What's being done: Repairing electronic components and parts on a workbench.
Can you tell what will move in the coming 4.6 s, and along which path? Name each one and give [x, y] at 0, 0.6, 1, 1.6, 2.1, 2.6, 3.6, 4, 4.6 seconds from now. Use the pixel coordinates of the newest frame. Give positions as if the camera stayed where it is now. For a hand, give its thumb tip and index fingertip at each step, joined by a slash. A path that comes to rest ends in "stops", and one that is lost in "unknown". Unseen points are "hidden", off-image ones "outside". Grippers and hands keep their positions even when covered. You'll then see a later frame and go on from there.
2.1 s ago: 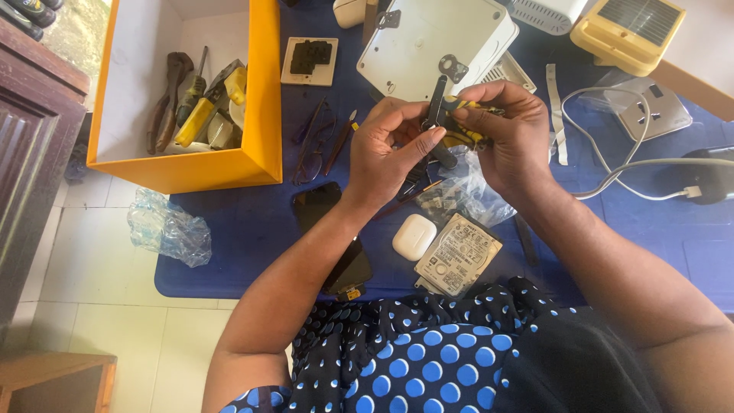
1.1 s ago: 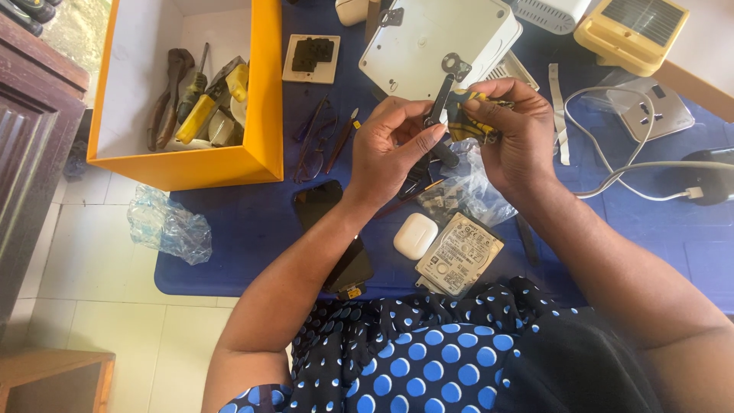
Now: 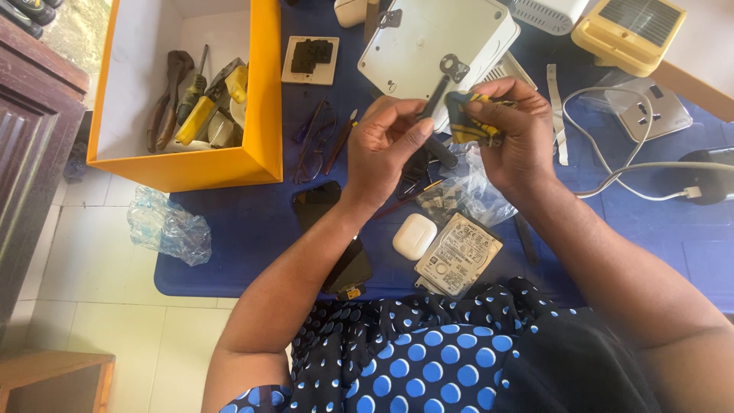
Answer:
black tweezers: [434, 101] [429, 96] [433, 99] [439, 105] [429, 104] [426, 99] [413, 87] [428, 103] [440, 116]
yellow and dark green cloth: [470, 118] [448, 137] [446, 143] [465, 130] [469, 116] [458, 123] [444, 143] [452, 131] [464, 115]
left hand: [428, 125]/[431, 111] [428, 125]/[427, 103] [433, 129]/[431, 107] [443, 136]/[440, 114] [432, 130]/[430, 116] [426, 122]/[432, 107] [401, 105]/[420, 86] [415, 117]/[435, 105] [436, 135]/[448, 114]
right hand: [475, 106]/[482, 97] [447, 130]/[457, 117] [440, 135]/[447, 124] [461, 116]/[465, 105] [478, 101]/[486, 94] [463, 112]/[472, 98] [442, 142]/[445, 129] [455, 124]/[463, 110] [461, 108]/[471, 98]

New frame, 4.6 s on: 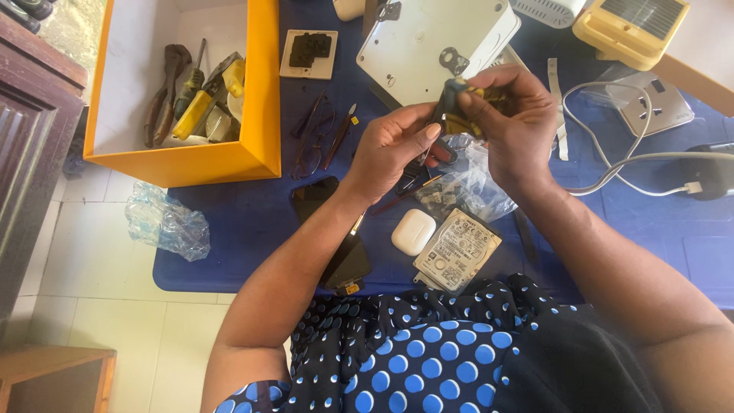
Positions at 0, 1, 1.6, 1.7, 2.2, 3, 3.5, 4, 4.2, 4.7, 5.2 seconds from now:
black tweezers: [440, 109] [414, 88] [418, 92] [418, 92] [419, 93] [437, 103] [430, 106] [379, 82] [366, 88] [399, 142] [403, 145]
yellow and dark green cloth: [464, 108] [437, 140] [444, 130] [444, 130] [441, 138] [461, 121] [464, 123] [456, 130] [462, 139] [472, 140] [472, 139]
left hand: [436, 129]/[449, 107] [410, 107]/[429, 95] [411, 108]/[433, 103] [412, 108]/[434, 102] [411, 111]/[433, 103] [430, 127]/[442, 107] [421, 121]/[432, 109] [367, 92]/[389, 87] [368, 92]/[377, 93] [409, 149]/[403, 143] [405, 157]/[393, 149]
right hand: [462, 101]/[472, 91] [432, 140]/[437, 128] [443, 124]/[447, 116] [441, 126]/[445, 115] [432, 142]/[434, 129] [460, 109]/[472, 99] [460, 111]/[472, 101] [461, 116]/[470, 105] [468, 123]/[470, 114] [483, 116]/[472, 117] [483, 116]/[472, 115]

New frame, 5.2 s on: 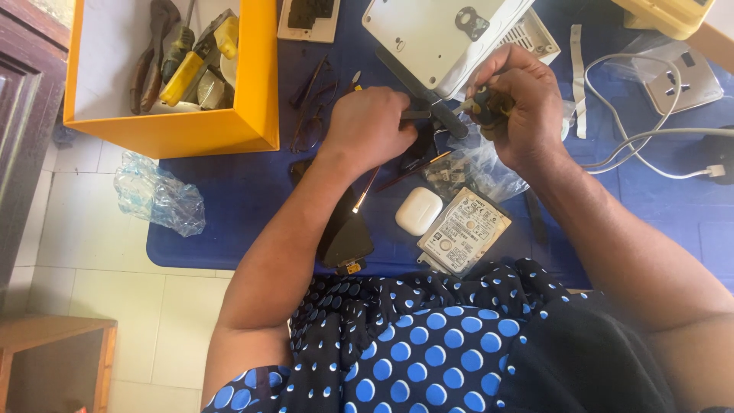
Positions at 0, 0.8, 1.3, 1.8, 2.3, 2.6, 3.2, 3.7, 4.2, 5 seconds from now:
black tweezers: [408, 115] [397, 106] [394, 106] [392, 80] [414, 92] stops
yellow and dark green cloth: [486, 108] [463, 108] [459, 112] [470, 102] [483, 115] [482, 115] [483, 94] [473, 94] [470, 95] [467, 100]
red pry tool with metal tip: hidden hidden [417, 116] [415, 84] [434, 99] [438, 106] [437, 98] stops
left hand: [410, 128]/[398, 119] [409, 118]/[392, 126] [405, 121]/[396, 132] [411, 89]/[412, 103] [437, 105]/[435, 111] [439, 104]/[447, 109] [437, 99]/[446, 98] [438, 111]/[453, 76] [440, 115]/[453, 82] [439, 114]/[449, 76]
right hand: [499, 82]/[488, 80] [442, 118]/[445, 94] [445, 117]/[434, 94] [438, 116]/[441, 90] [466, 79]/[463, 78] [464, 84]/[461, 83] [491, 102]/[479, 67] [472, 84]/[483, 68] [471, 81]/[486, 76] [463, 88]/[474, 74]

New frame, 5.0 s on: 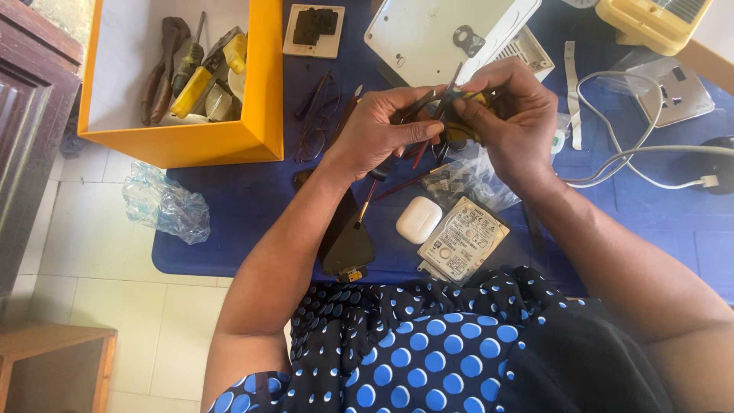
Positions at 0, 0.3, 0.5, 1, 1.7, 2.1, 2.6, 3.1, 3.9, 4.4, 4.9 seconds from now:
yellow and dark green cloth: [463, 117] [476, 100] [480, 95] [475, 98] [456, 121] [451, 124] [462, 116] [474, 99] [467, 111] [463, 111] [454, 123]
left hand: [437, 129]/[446, 94] [439, 134]/[451, 101] [440, 137]/[451, 104] [439, 130]/[453, 101] [434, 119]/[443, 84] [433, 121]/[439, 82] [437, 124]/[441, 83] [440, 129]/[445, 86] [445, 127]/[449, 78] [426, 115]/[443, 82] [430, 114]/[440, 76]
right hand: [459, 105]/[469, 93] [474, 87]/[488, 79] [478, 81]/[491, 72] [476, 85]/[484, 75] [453, 109]/[462, 97] [447, 117]/[454, 106] [459, 104]/[468, 92] [474, 85]/[486, 76] [463, 96]/[475, 85] [462, 96]/[473, 86] [448, 114]/[457, 100]

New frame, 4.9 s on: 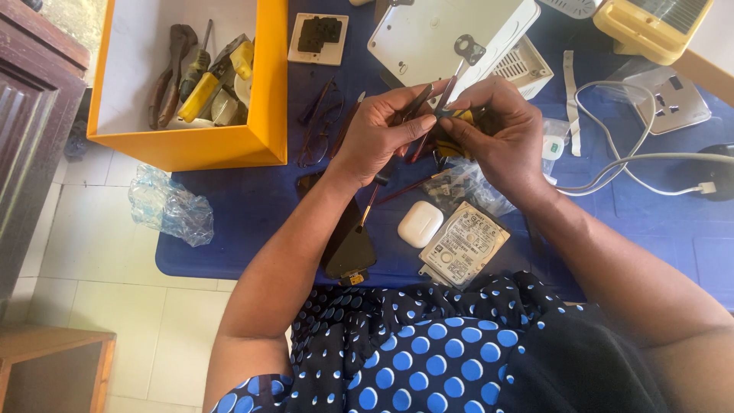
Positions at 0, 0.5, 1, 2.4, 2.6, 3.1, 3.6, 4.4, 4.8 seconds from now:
yellow and dark green cloth: [454, 131] [458, 129] [473, 112] [464, 119] [466, 118] [459, 129] [459, 128] [466, 118] [457, 131]
left hand: [432, 122]/[441, 86] [436, 123]/[440, 87] [439, 129]/[443, 88] [434, 124]/[447, 99] [431, 125]/[446, 100] [428, 117]/[444, 89] [430, 121]/[443, 90] [436, 126]/[445, 90] [436, 124]/[440, 85]
right hand: [449, 122]/[457, 109] [452, 117]/[460, 107] [472, 96]/[483, 88] [461, 109]/[471, 97] [465, 105]/[473, 95] [453, 119]/[463, 108] [458, 114]/[468, 103] [466, 104]/[476, 95] [452, 119]/[462, 109]

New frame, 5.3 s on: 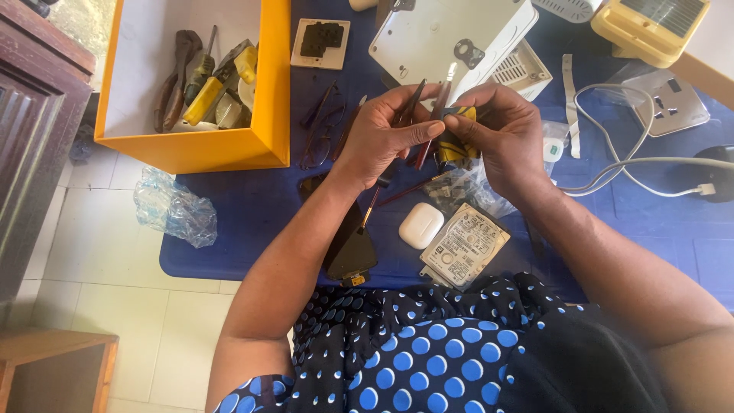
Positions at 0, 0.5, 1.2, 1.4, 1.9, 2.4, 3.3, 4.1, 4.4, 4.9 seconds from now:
black tweezers: [409, 103] [401, 102] [393, 96] [384, 94] [376, 86] [387, 89] [402, 96] [299, 54] [174, 36] [182, 41]
yellow and dark green cloth: [456, 133] [448, 132] [439, 148] [439, 149] [441, 152] [437, 157] [443, 150] [353, 115] [248, 100] [233, 99]
red pry tool with metal tip: [436, 115] [427, 104] [423, 97] [416, 95] [405, 84] [414, 93] [431, 92] [323, 33] [186, 15] [194, 36]
left hand: [438, 125]/[442, 91] [432, 112]/[425, 113] [426, 106]/[420, 104] [419, 99]/[413, 98] [404, 86]/[399, 96] [410, 92]/[419, 81] [427, 105]/[434, 93] [321, 58]/[325, 51] [191, 27]/[190, 17] [190, 44]/[176, 31]
right hand: [453, 122]/[460, 112] [450, 120]/[457, 108] [437, 142]/[443, 128] [434, 144]/[440, 130] [438, 146]/[442, 134] [433, 152]/[432, 137] [441, 140]/[442, 126] [342, 96]/[346, 61] [225, 80]/[213, 44] [207, 86]/[185, 50]

